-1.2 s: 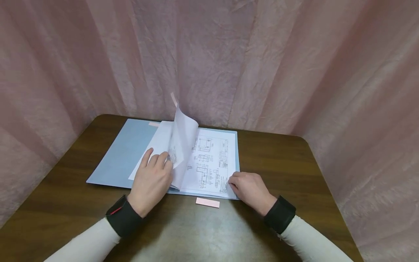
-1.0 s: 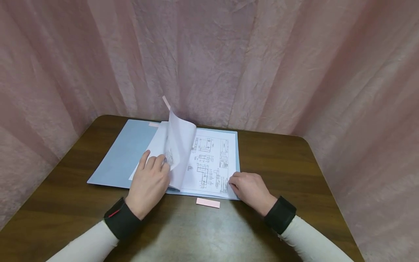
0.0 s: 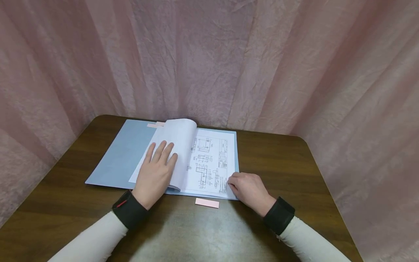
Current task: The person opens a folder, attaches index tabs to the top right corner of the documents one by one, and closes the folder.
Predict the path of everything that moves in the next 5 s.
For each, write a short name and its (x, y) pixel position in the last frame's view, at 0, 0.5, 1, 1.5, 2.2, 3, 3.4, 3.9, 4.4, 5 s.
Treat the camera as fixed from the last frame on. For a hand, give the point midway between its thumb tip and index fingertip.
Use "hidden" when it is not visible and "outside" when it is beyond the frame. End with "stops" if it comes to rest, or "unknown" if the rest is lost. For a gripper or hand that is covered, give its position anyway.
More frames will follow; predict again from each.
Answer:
white technical drawing pages: (172, 149) (167, 150) stops
left hand: (172, 160) (192, 172) (188, 173) (186, 172) (191, 175) (203, 201) (203, 204) (204, 202) stops

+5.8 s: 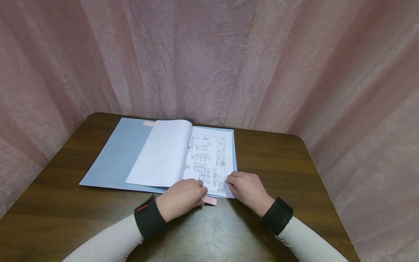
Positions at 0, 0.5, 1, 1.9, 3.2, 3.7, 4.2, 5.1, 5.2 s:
pad of pink index tabs: (209, 200) (215, 189) (216, 179) (213, 172) (211, 172) (213, 175) (213, 175) (215, 180) (215, 181)
left hand: (202, 200) (208, 188) (209, 179) (205, 174) (207, 175) (208, 177) (209, 177) (210, 181) (210, 181)
right hand: (224, 184) (224, 185) (223, 185) (221, 177) (214, 174) stops

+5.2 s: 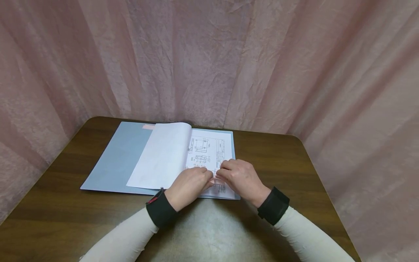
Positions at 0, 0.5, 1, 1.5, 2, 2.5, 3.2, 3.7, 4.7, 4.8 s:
pad of pink index tabs: (215, 182) (216, 184) (214, 187) (209, 184) (207, 193) (207, 203) stops
single pink index tab: (215, 177) (216, 177) (217, 174) (218, 171) (219, 171) (220, 172) (219, 172) (218, 171) (222, 162) (223, 159)
left hand: (210, 182) (211, 184) (212, 186) (204, 185) (201, 194) (202, 203) (201, 203) (202, 196) (199, 185) (199, 185)
right hand: (216, 176) (216, 175) (219, 175) (223, 175) (224, 175) (224, 176) (224, 176) (223, 176) (226, 165) (227, 162)

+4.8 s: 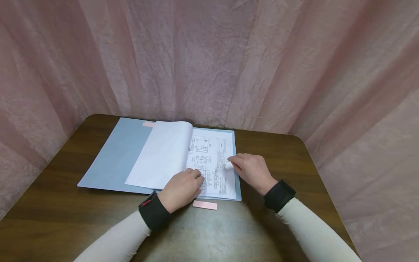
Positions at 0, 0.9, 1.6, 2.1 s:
single pink index tab: (225, 159) (227, 144) (228, 137) (228, 135)
right hand: (228, 163) (230, 145) (231, 136) (230, 136)

